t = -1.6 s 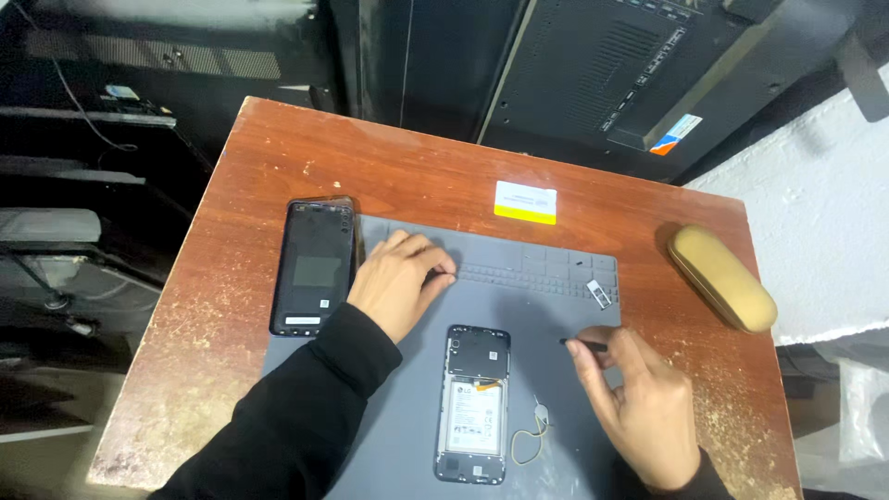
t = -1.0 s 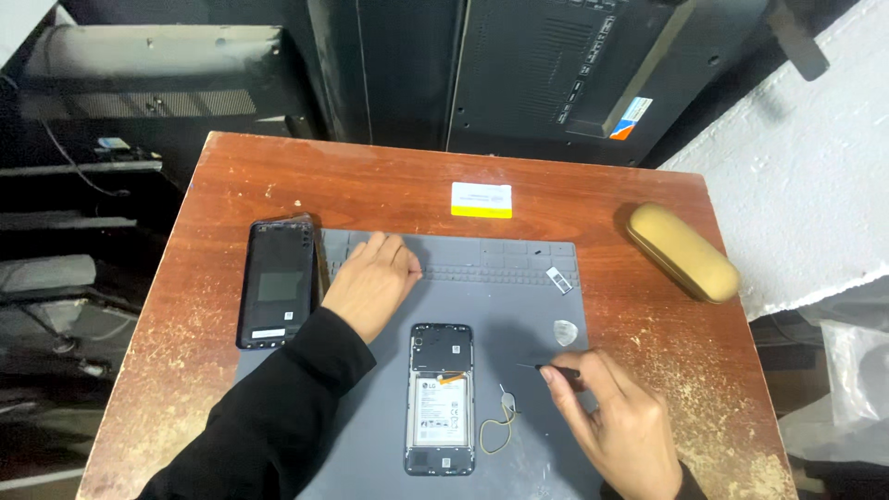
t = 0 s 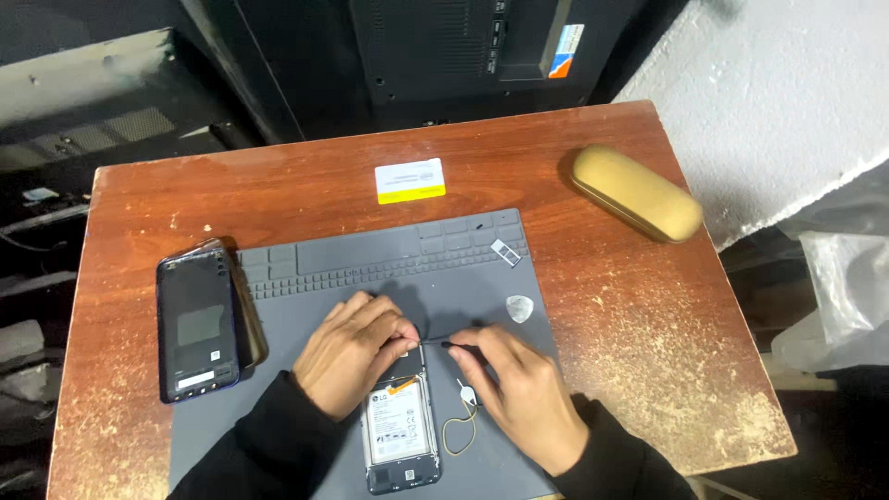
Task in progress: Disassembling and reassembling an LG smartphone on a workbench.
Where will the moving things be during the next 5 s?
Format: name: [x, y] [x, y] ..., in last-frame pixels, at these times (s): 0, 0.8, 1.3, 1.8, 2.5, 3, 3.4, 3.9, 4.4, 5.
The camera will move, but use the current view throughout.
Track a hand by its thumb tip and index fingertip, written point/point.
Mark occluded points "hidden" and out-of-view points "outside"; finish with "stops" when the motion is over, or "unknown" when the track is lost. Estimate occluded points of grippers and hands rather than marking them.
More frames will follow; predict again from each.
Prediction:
small black precision screwdriver: [457, 346] [458, 351] [543, 396] [627, 405] [448, 352] [451, 350] [475, 333] [478, 334] [472, 345] [460, 352]
left hand: [411, 340]/[404, 346] [413, 340]/[409, 345] [505, 377]/[500, 372] [578, 383]/[571, 385] [408, 339]/[401, 349] [400, 338]/[396, 348] [427, 353]/[412, 348] [426, 335]/[414, 356] [401, 342]/[399, 346] [413, 345]/[406, 346]
right hand: [456, 355]/[455, 346] [460, 361]/[459, 356] [542, 406]/[536, 391] [627, 411]/[626, 406] [454, 362]/[455, 355] [454, 359]/[455, 352] [474, 338]/[475, 335] [476, 339]/[478, 337] [470, 351]/[469, 345] [458, 359]/[453, 353]

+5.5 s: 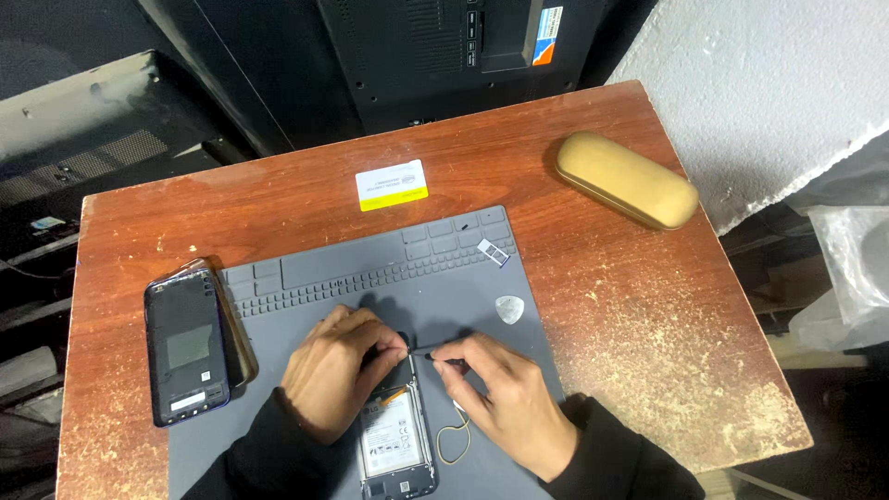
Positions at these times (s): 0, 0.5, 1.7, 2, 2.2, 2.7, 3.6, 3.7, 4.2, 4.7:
small black precision screwdriver: [442, 358] [444, 357] [444, 358] [462, 346] [471, 342] [457, 343] [462, 345] [460, 347] [458, 349] [408, 359]
left hand: [400, 350]/[399, 355] [400, 348]/[396, 356] [400, 349]/[397, 352] [389, 337]/[386, 343] [359, 324]/[353, 317] [422, 367]/[410, 358] [334, 342]/[333, 342] [342, 344]/[341, 344] [350, 350]/[342, 363] [348, 346]/[344, 360]
right hand: [441, 365]/[439, 361] [444, 366]/[442, 361] [445, 363]/[443, 361] [461, 352]/[458, 347] [470, 350]/[462, 345] [470, 341]/[464, 340] [468, 345]/[464, 345] [467, 346]/[463, 345] [466, 347]/[461, 349] [412, 367]/[401, 355]

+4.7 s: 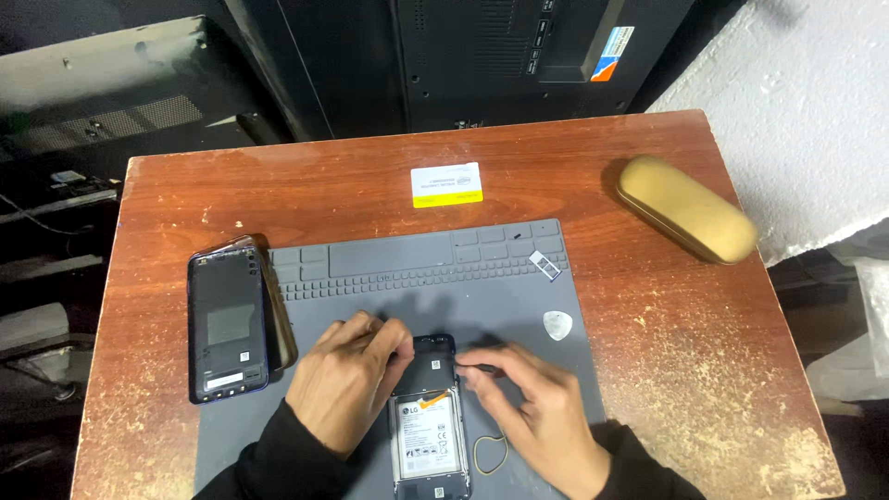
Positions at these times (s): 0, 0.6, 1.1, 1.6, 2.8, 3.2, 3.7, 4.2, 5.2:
small black precision screwdriver: [468, 367] [455, 360] [456, 361] [458, 359] [458, 362] [459, 361] [461, 361] [459, 359] [449, 351]
right hand: [471, 376]/[461, 362] [461, 373]/[449, 357] [461, 371]/[451, 358] [463, 368]/[453, 354] [462, 370]/[452, 357] [462, 369]/[452, 356] [463, 369]/[453, 356] [463, 368]/[453, 354] [457, 350]/[444, 351]

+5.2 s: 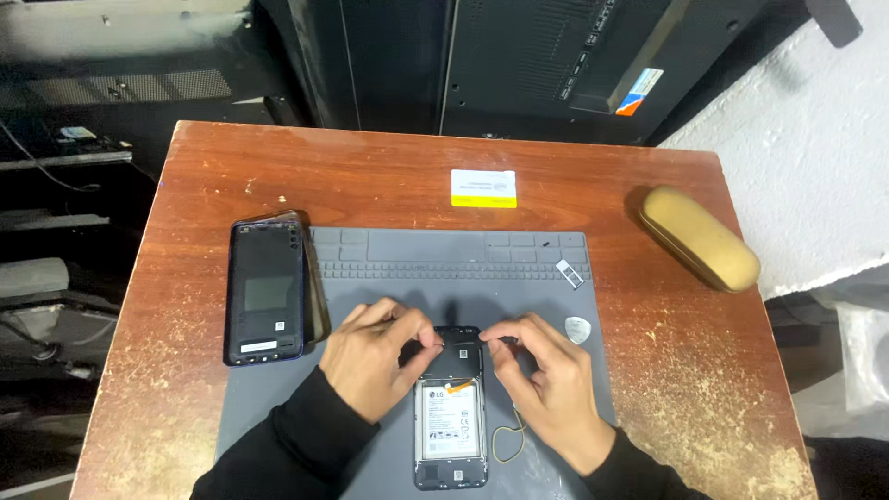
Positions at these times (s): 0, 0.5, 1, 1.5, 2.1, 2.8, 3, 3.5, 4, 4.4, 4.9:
small black precision screwdriver: [489, 342] [475, 340] [463, 343] [440, 333] [427, 334] [428, 334] [430, 333] [429, 332] [453, 331] [515, 385] [549, 422]
left hand: [433, 338]/[422, 343] [422, 326]/[413, 319] [422, 328]/[412, 321] [451, 342]/[450, 339] [449, 339]/[425, 345] [445, 337]/[438, 339] [448, 341]/[437, 339] [449, 339]/[442, 340] [453, 354]/[452, 331] [411, 274]/[410, 272] [415, 262]/[407, 262]
right hand: [497, 342]/[484, 341] [481, 341]/[472, 341] [467, 352]/[466, 346] [443, 327]/[481, 337] [427, 341]/[463, 344] [424, 349]/[466, 337] [438, 335]/[469, 345] [448, 331]/[468, 341] [457, 334]/[489, 342] [528, 384]/[550, 402] [564, 420]/[582, 435]

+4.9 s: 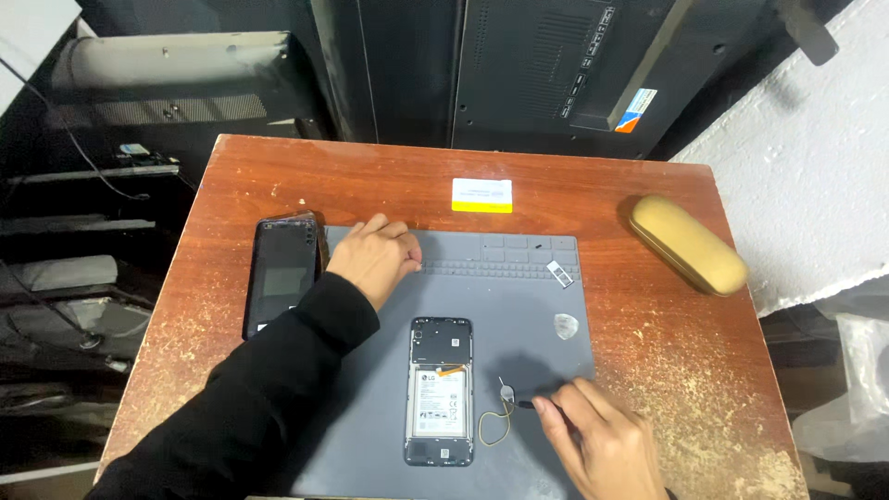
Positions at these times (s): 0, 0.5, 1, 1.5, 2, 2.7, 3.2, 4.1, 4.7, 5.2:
small black precision screwdriver: [529, 404] [533, 408] [522, 383] [514, 354] [514, 349] [511, 350] [511, 350] [512, 349] [512, 348] [527, 340]
left hand: [417, 264]/[409, 264] [417, 261]/[411, 266] [459, 344]/[448, 347] [466, 338]/[453, 340] [469, 339]/[460, 340] [467, 338]/[460, 336] [467, 337]/[460, 337] [464, 336]/[460, 341] [465, 335]/[459, 342] [408, 289]/[407, 286]
right hand: [542, 401]/[560, 418] [543, 406]/[561, 425] [536, 388]/[538, 391] [521, 361]/[524, 361] [520, 356]/[523, 360] [514, 356]/[521, 362] [514, 358]/[521, 363] [516, 357]/[521, 361] [516, 357]/[522, 361] [536, 355]/[534, 343]

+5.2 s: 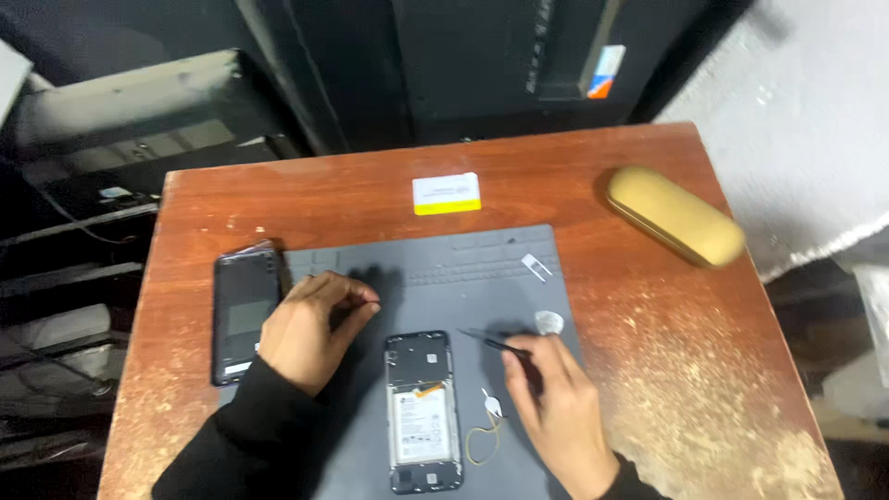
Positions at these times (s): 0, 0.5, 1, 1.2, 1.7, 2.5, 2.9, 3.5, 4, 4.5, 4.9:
small black precision screwdriver: [500, 346] [499, 347] [496, 347] [497, 348] [498, 349] [477, 358] [447, 355] [447, 353] stops
left hand: [370, 306]/[370, 303] [377, 283]/[375, 279] [391, 273]/[385, 279] [377, 265]/[382, 275] [397, 320]/[395, 321] [400, 342]/[396, 337] [398, 341]/[395, 336] [400, 340]/[397, 338] [400, 340]/[398, 338] [398, 342]/[397, 345] [398, 340]/[395, 345]
right hand: [510, 361]/[508, 348] [510, 361]/[510, 352] [509, 362]/[509, 355] [506, 362]/[507, 353] [507, 364]/[507, 354] [482, 370]/[481, 358] [455, 366]/[450, 354] [451, 364]/[448, 352] [450, 361]/[447, 349] [455, 361]/[453, 351] [458, 358]/[451, 346]

